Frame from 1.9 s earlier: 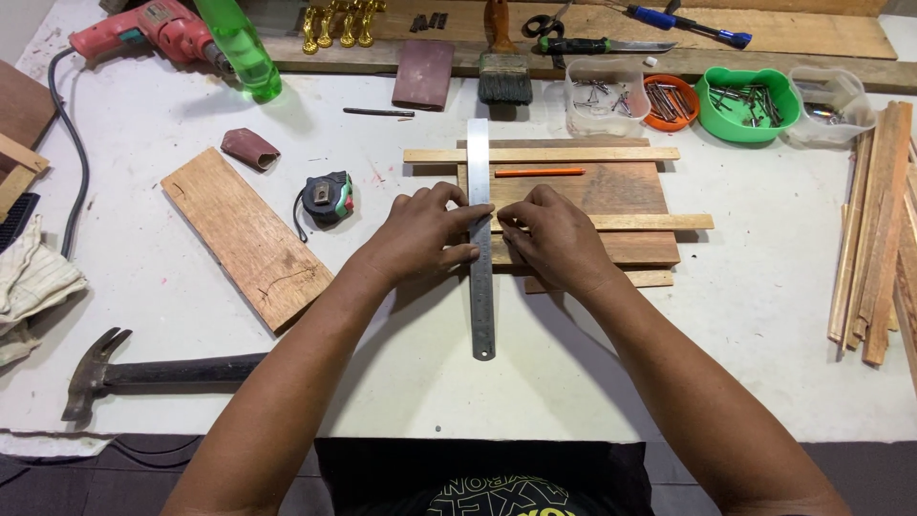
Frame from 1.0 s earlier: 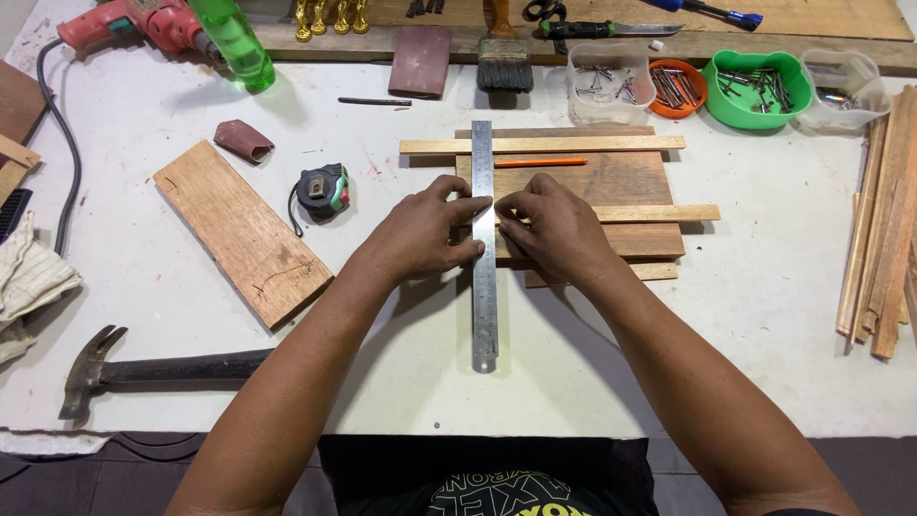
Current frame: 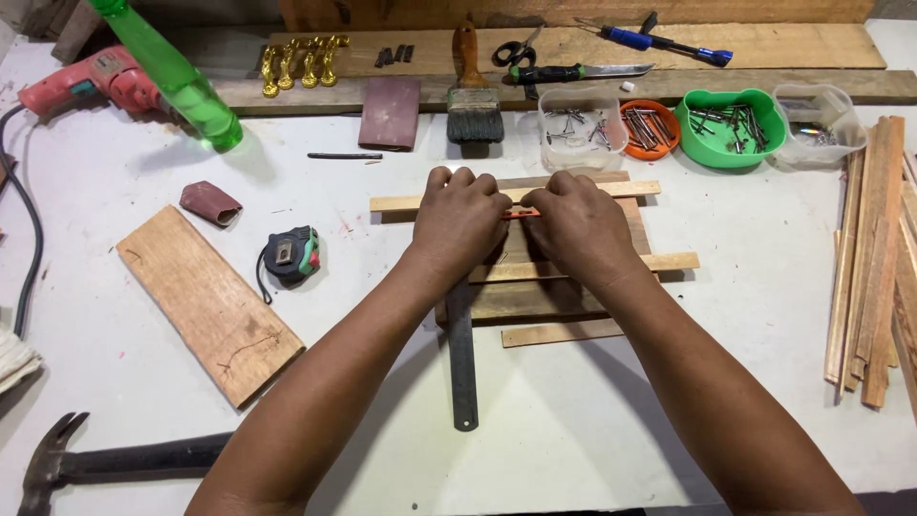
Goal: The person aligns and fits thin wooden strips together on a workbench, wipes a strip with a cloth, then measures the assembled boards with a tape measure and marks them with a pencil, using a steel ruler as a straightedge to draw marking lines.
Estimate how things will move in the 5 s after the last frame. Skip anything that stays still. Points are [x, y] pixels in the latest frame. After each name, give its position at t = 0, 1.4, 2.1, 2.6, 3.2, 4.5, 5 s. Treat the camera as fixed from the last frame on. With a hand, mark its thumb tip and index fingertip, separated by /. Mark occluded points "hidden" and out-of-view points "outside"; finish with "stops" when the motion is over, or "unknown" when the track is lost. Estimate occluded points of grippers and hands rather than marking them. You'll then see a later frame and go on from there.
orange pencil: [521, 214] [512, 250] [509, 252] [512, 249] [529, 236] [561, 245] [562, 260]
steel ruler: [458, 298] [465, 302] [466, 301] [465, 302] [464, 303] [520, 283] [530, 288]
left hand: [501, 221]/[496, 211] [473, 310]/[464, 263] [474, 309]/[465, 264] [474, 309]/[465, 263] [471, 305]/[464, 265] [523, 282]/[522, 249] [538, 292]/[534, 247]
right hand: [531, 219]/[530, 200] [488, 258]/[494, 261] [485, 259]/[492, 259] [489, 255]/[495, 260] [517, 243]/[512, 256] [561, 263]/[558, 242] [558, 277]/[558, 259]

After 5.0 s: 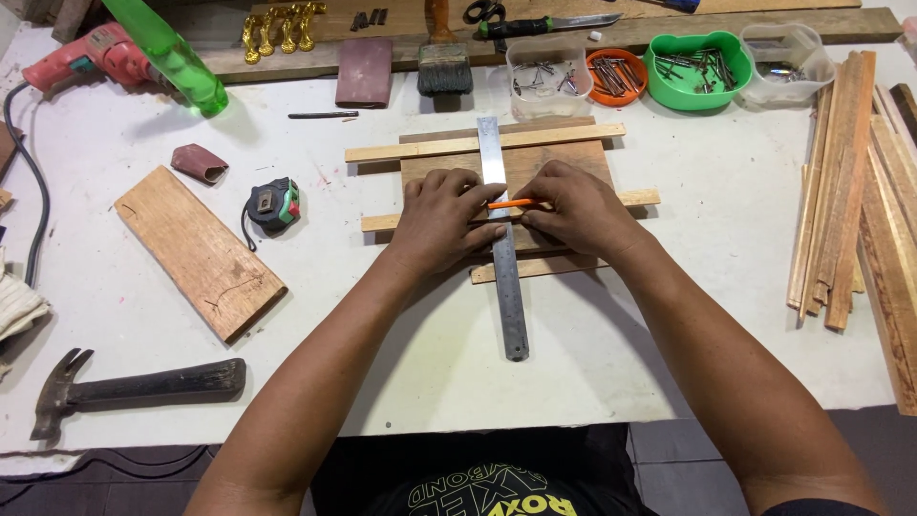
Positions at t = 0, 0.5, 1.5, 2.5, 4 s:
orange pencil: [527, 202] [554, 158] [540, 188] [520, 151] [530, 141]
steel ruler: [502, 234] [504, 244] [503, 244] [506, 231] [516, 219]
thin pale wooden strip: [513, 211] [513, 211] [513, 211] [513, 211] [453, 215]
left hand: [503, 232]/[500, 190] [508, 234]/[499, 193] [505, 235]/[500, 194] [498, 206]/[500, 176] [514, 219]/[508, 193]
right hand: [525, 219]/[526, 203] [541, 156]/[538, 176] [524, 182]/[531, 197] [510, 162]/[517, 166] [524, 153]/[518, 148]

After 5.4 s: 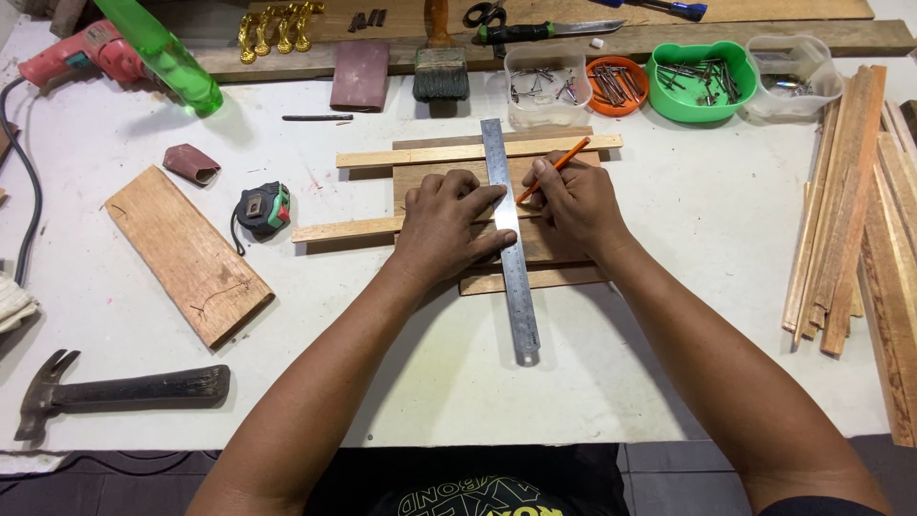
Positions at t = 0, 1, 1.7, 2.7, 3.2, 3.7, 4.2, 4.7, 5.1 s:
orange pencil: [552, 171] [557, 173] [533, 167] [482, 169] [342, 163] [288, 146] stops
steel ruler: [509, 238] [509, 235] [513, 225] [516, 216] [516, 216] [516, 216] [516, 216] [509, 226] [585, 218]
left hand: [515, 243]/[501, 194] [515, 241]/[501, 194] [513, 219]/[503, 182] [474, 173]/[469, 160] [310, 166]/[305, 160] [260, 155]/[260, 152] [348, 158]/[346, 142] [470, 192]/[469, 188] [549, 186]/[551, 174]
right hand: [538, 162]/[530, 189] [542, 163]/[533, 191] [519, 170]/[534, 160] [487, 177]/[493, 166] [373, 166]/[379, 160] [323, 143]/[326, 138] [375, 162]/[376, 143] [479, 191]/[503, 170] [556, 189]/[576, 167]

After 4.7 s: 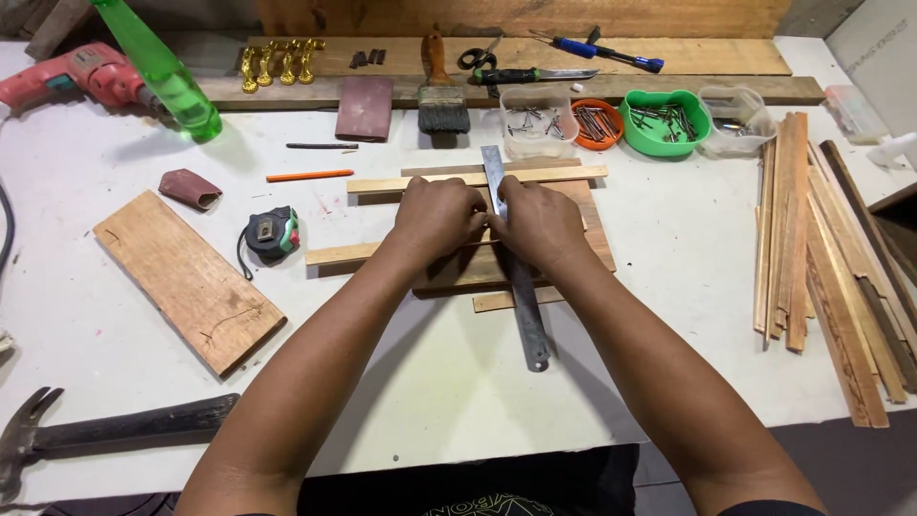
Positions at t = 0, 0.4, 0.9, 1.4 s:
steel ruler: [512, 251] [580, 241] [667, 270] [664, 260]
left hand: [481, 218]/[478, 215] [554, 212]/[553, 202] [648, 247]/[647, 237] [644, 238]/[644, 223]
right hand: [490, 218]/[510, 199] [560, 214]/[576, 196] [662, 239]/[672, 218] [657, 229]/[665, 208]

